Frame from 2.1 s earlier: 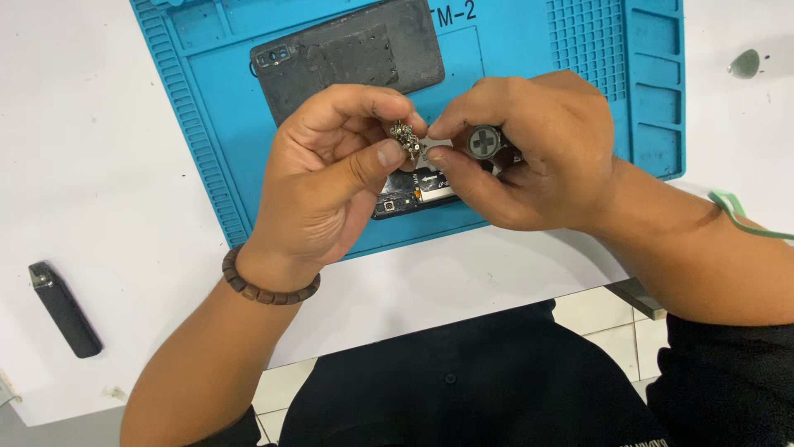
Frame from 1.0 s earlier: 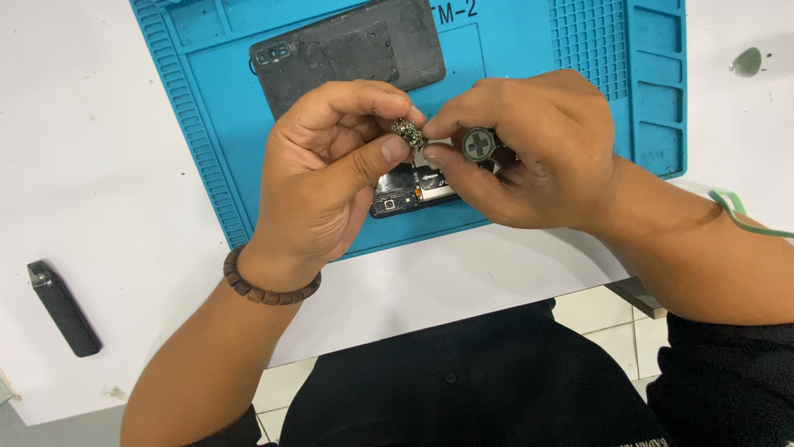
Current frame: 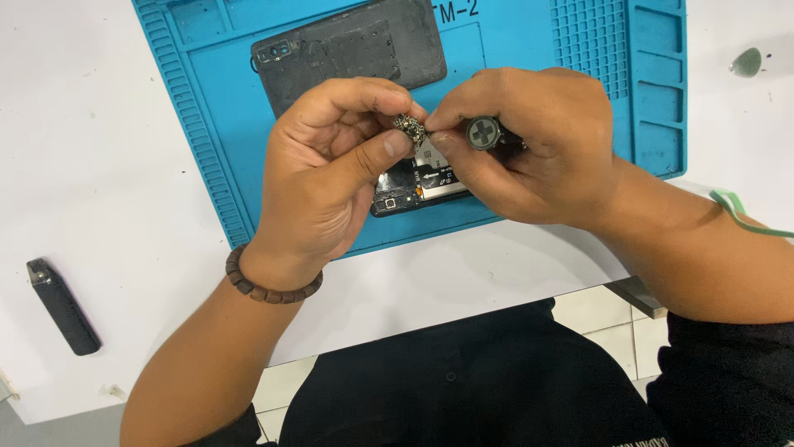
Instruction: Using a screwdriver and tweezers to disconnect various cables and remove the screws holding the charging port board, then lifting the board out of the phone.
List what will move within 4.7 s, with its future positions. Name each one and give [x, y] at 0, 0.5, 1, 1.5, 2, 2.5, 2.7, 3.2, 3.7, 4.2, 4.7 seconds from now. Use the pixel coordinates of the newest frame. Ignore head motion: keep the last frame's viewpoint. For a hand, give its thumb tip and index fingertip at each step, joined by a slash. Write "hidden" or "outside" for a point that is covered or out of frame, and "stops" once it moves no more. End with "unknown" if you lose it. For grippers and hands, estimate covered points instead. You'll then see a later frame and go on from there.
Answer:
grey precision screwdriver: [486, 133] [498, 122] [459, 71] [445, 91] [370, 105] [421, 71] [504, 75] [503, 82] stops
clump of small metal screws: [411, 128] [407, 124] outside hidden hidden hidden hidden outside outside outside hidden
left hand: [408, 139]/[399, 106] [402, 133]/[396, 101] [246, 5]/outside outside outside outside outside/[221, 0] outside outside outside outside
right hand: [432, 124]/[439, 123] [449, 113]/[452, 110] [453, 81]/[445, 68] [441, 95]/[435, 91] [378, 108]/[358, 106] [395, 77]/[383, 66] [475, 68]/[465, 65] [479, 73]/[475, 71] stops

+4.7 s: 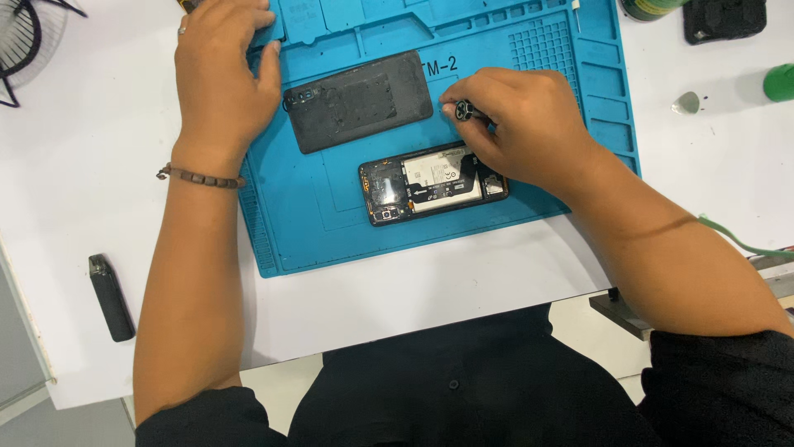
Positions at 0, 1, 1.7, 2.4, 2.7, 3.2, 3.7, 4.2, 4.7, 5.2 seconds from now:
grey precision screwdriver: [469, 112] [465, 113] [465, 115] [465, 115] [466, 115] [465, 115] [501, 62] [511, 95] [447, 153] [430, 174]
left hand: [272, 43]/[274, 18] [313, 87]/[275, 16] [282, 62]/[234, 0] [290, 80]/[216, 13] [298, 85]/[216, 15] [307, 100]/[236, 23] [330, 104]/[273, 24] [319, 111]/[291, 55] [361, 191]/[360, 156] [387, 226]/[385, 160]
right hand: [452, 108]/[448, 104] [447, 110]/[445, 105] [448, 112]/[448, 105] [449, 112]/[447, 104] [450, 112]/[448, 104] [453, 111]/[447, 106] [484, 74]/[481, 23] [555, 48]/[519, 64] [418, 166]/[436, 117] [408, 188]/[416, 145]

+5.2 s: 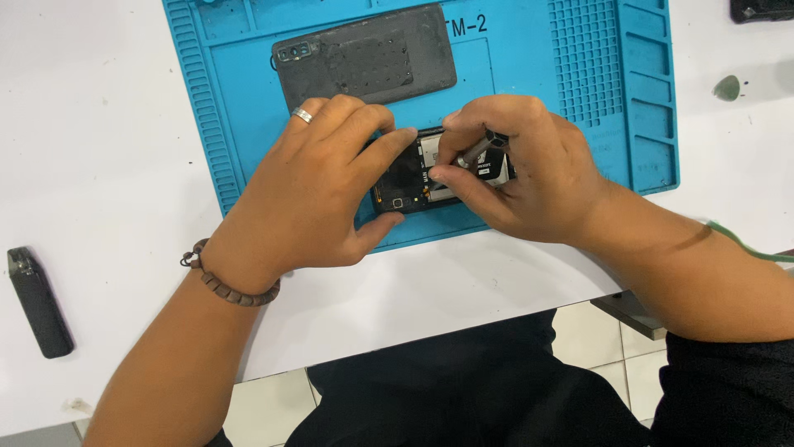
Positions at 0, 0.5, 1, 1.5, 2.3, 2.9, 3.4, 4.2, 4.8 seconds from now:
grey precision screwdriver: [470, 155] [453, 189] [447, 188] [457, 173] [460, 172] [463, 166] stops
left hand: [404, 219]/[408, 137] [402, 214]/[406, 140] [397, 220]/[394, 164] [386, 215]/[401, 203] [384, 206]/[409, 200] [388, 208]/[408, 198] [389, 201]/[405, 195] [396, 215]/[412, 201] [401, 214]/[405, 202]
right hand: [437, 173]/[459, 117] [415, 206]/[457, 170] [446, 184]/[432, 175] [426, 181]/[453, 156] [436, 182]/[446, 154] [436, 173]/[457, 147] [423, 199]/[465, 150] [427, 185]/[455, 158] [424, 191]/[462, 154]

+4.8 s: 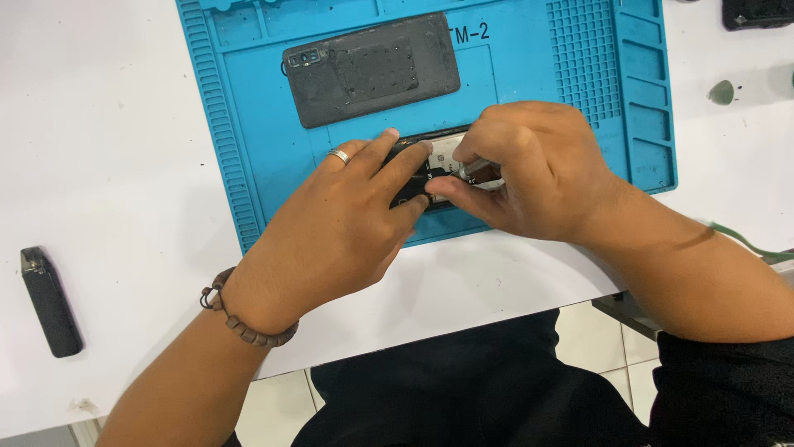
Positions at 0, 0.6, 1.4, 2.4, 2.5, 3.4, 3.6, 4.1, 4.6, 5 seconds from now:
grey precision screwdriver: [471, 169] [466, 178] [471, 171] [473, 181] [466, 178] [467, 174] [463, 177] [463, 180] [468, 177] [457, 184]
left hand: [407, 212]/[411, 201] [408, 210]/[419, 198] [407, 207]/[409, 202] [411, 219]/[416, 200] [412, 224]/[419, 199] [410, 229]/[425, 195] [410, 231]/[425, 198] [409, 230]/[426, 197] [410, 230]/[424, 199] [419, 225]/[433, 192]
right hand: [430, 188]/[467, 152] [430, 214]/[461, 158] [435, 190]/[468, 155] [475, 178]/[458, 173] [455, 200]/[454, 169] [438, 186]/[461, 158] [454, 183]/[453, 160] [441, 184]/[456, 163] [436, 185]/[459, 161] [442, 207]/[452, 172]

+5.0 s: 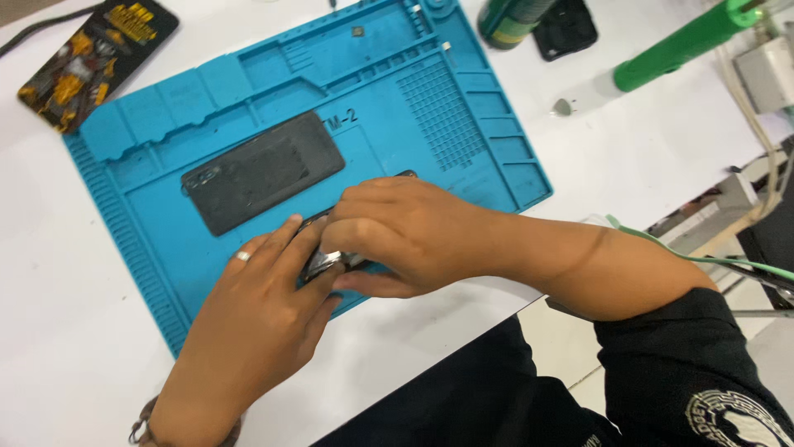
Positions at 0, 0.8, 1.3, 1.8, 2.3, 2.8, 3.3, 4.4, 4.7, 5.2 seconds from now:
left hand: [337, 294]/[339, 262] [336, 305]/[345, 264] [336, 306]/[347, 257] [338, 304]/[345, 263] [334, 304]/[343, 263] [335, 304]/[335, 271] [335, 302]/[344, 272] [339, 303]/[354, 268] [339, 302]/[348, 272] [331, 302]/[336, 269]
right hand: [333, 280]/[332, 249] [337, 267]/[336, 243] [333, 262]/[306, 256] [343, 269]/[344, 260] [343, 274]/[328, 248] [344, 297]/[338, 253] [352, 285]/[341, 261] [350, 292]/[347, 264] [348, 265]/[345, 261] [348, 267]/[337, 262]

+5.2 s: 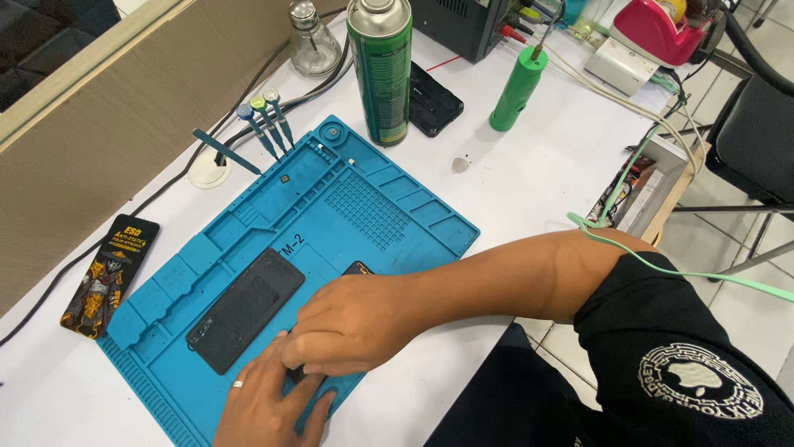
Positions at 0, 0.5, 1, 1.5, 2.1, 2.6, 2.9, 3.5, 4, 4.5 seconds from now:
grey precision screwdriver: hidden [315, 363] [305, 352] [302, 353] [310, 335] [316, 301] [317, 290] [314, 290] [307, 289] [311, 324]
left hand: [331, 395]/[325, 363] [338, 401]/[330, 373] [324, 392]/[316, 365] [324, 394]/[311, 363] [314, 370]/[301, 363] [298, 358]/[305, 375] [293, 363]/[312, 378] [300, 353]/[313, 367] [278, 352]/[282, 357] [208, 346]/[204, 348]
right hand: [307, 363]/[295, 363] [307, 386]/[313, 358] [307, 388]/[301, 350] [309, 381]/[293, 350] [305, 346]/[294, 334] [308, 305]/[301, 289] [308, 298]/[303, 280] [304, 301]/[298, 283] [297, 296]/[287, 279] [306, 330]/[291, 315]

